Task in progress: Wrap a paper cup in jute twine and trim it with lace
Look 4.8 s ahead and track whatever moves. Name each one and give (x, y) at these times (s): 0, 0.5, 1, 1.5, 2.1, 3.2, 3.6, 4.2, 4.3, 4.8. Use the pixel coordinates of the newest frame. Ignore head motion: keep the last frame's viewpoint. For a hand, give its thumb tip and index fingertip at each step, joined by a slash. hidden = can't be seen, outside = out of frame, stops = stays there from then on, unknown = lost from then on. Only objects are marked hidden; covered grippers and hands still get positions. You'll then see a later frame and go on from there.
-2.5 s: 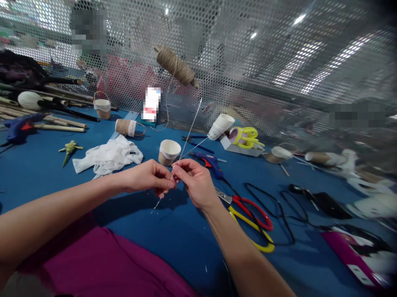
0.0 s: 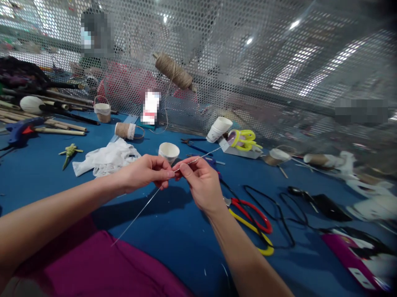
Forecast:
thin twisted metal wire strands: (169, 174) (171, 174) (172, 174) (172, 173) (172, 179) (169, 188) (171, 190) (172, 176) (170, 174) (167, 164)
left hand: (176, 174)/(170, 179) (178, 175)/(169, 181) (177, 176)/(167, 181) (176, 178)/(167, 182) (179, 183)/(170, 186) (179, 190)/(168, 194) (183, 192)/(169, 193) (174, 179)/(171, 180) (173, 178)/(168, 179) (170, 170)/(168, 170)
right hand: (180, 163)/(181, 166) (178, 162)/(180, 163) (177, 163)/(177, 165) (181, 161)/(181, 165) (195, 155)/(193, 158) (221, 154)/(216, 155) (210, 151)/(210, 156) (177, 164)/(178, 169) (174, 165)/(176, 168) (174, 155)/(177, 159)

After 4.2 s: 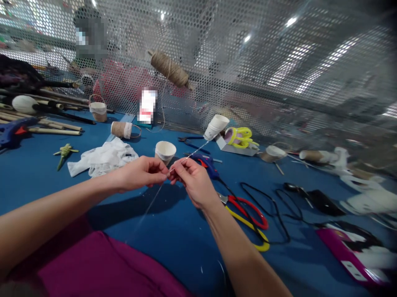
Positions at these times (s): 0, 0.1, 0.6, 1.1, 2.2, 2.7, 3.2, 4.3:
thin twisted metal wire strands: (167, 175) (166, 172) (163, 163) (169, 159) (173, 157) (173, 159) (171, 163) (174, 163)
left hand: (170, 178)/(167, 179) (169, 176)/(164, 178) (165, 168)/(163, 168) (166, 159)/(165, 161) (166, 160)/(174, 158) (167, 158)/(167, 166) (167, 165)/(167, 164) (161, 164)/(164, 168)
right hand: (173, 162)/(174, 167) (170, 164)/(172, 166) (170, 154)/(173, 158) (178, 150)/(179, 153) (179, 154)/(181, 154) (180, 151)/(180, 156) (175, 156)/(178, 158) (173, 159)/(175, 161)

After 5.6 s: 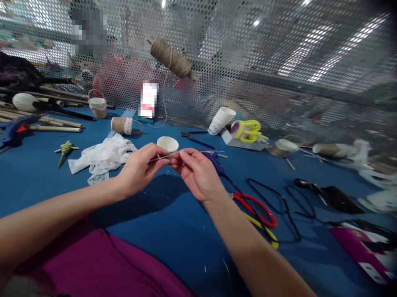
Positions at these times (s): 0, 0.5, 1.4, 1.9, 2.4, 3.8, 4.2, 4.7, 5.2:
thin twisted metal wire strands: (177, 153) (175, 157) (175, 156) (176, 154) (177, 155) (190, 156) (181, 154) stops
left hand: (166, 158)/(168, 155) (167, 162)/(168, 162) (166, 163)/(169, 164) (167, 165)/(170, 161) (167, 163)/(170, 160) (165, 157)/(161, 162) (158, 160)/(159, 164) (164, 164)/(167, 162) (165, 158)/(166, 163)
right hand: (179, 150)/(183, 152) (174, 153)/(176, 157) (176, 153)/(178, 156) (183, 149)/(184, 153) (180, 149)/(181, 154) (179, 155)/(176, 161) (184, 149)/(186, 156) (178, 153)/(179, 159) (177, 154)/(176, 161)

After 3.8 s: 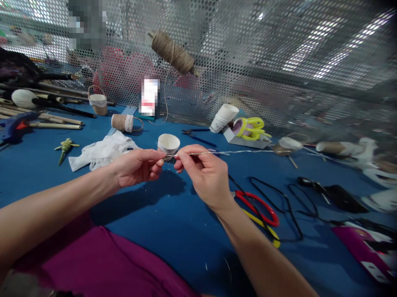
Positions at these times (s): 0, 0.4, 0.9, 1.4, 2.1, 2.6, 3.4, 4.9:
thin twisted metal wire strands: (192, 154) (183, 152) (183, 154) (183, 152) (183, 152) (184, 153) (184, 154) (186, 152)
left hand: (166, 155)/(162, 159) (160, 158)/(160, 162) (165, 162)/(168, 160) (167, 156)/(167, 161) (163, 158)/(171, 154) (170, 156)/(170, 166) (169, 159)/(167, 163) (160, 161)/(170, 158)
right hand: (181, 153)/(178, 159) (186, 147)/(188, 154) (180, 151)/(181, 157) (179, 152)/(178, 159) (182, 149)/(184, 155) (178, 153)/(177, 158) (177, 153)/(177, 158) (184, 149)/(185, 157)

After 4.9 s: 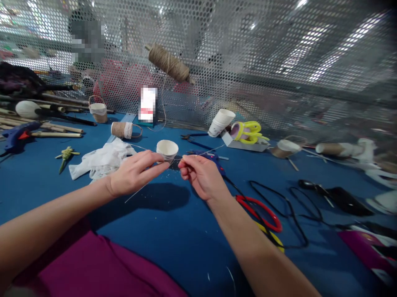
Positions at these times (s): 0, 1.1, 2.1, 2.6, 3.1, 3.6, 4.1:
left hand: (158, 168)/(168, 164) (157, 166)/(167, 169) (165, 161)/(161, 171) (164, 170)/(166, 169) (165, 163)/(163, 170) (162, 170)/(168, 170) (163, 160)/(164, 163)

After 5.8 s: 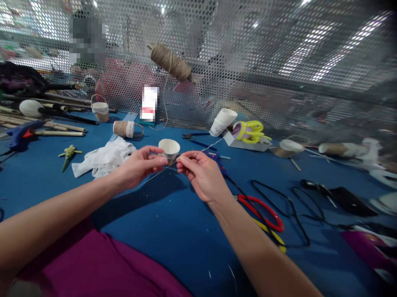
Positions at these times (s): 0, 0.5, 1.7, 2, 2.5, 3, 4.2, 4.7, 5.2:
thin twisted metal wire strands: (186, 157) (188, 158) (194, 153) (194, 154) (190, 156) (188, 159) (189, 160) (191, 157) (187, 159)
left hand: (166, 158)/(161, 150) (167, 171)/(170, 167) (167, 161)/(172, 167) (163, 156)/(165, 167) (165, 169)/(167, 172) (168, 166)/(168, 169) (169, 165)/(168, 169) (163, 167)/(163, 173) (167, 172)/(171, 175)
right hand: (180, 156)/(184, 156) (176, 158)/(181, 158) (187, 151)/(192, 152) (187, 152)/(192, 153) (180, 156)/(185, 156) (176, 159)/(180, 159) (176, 159)/(181, 158) (184, 156)/(188, 157) (177, 160)/(181, 161)

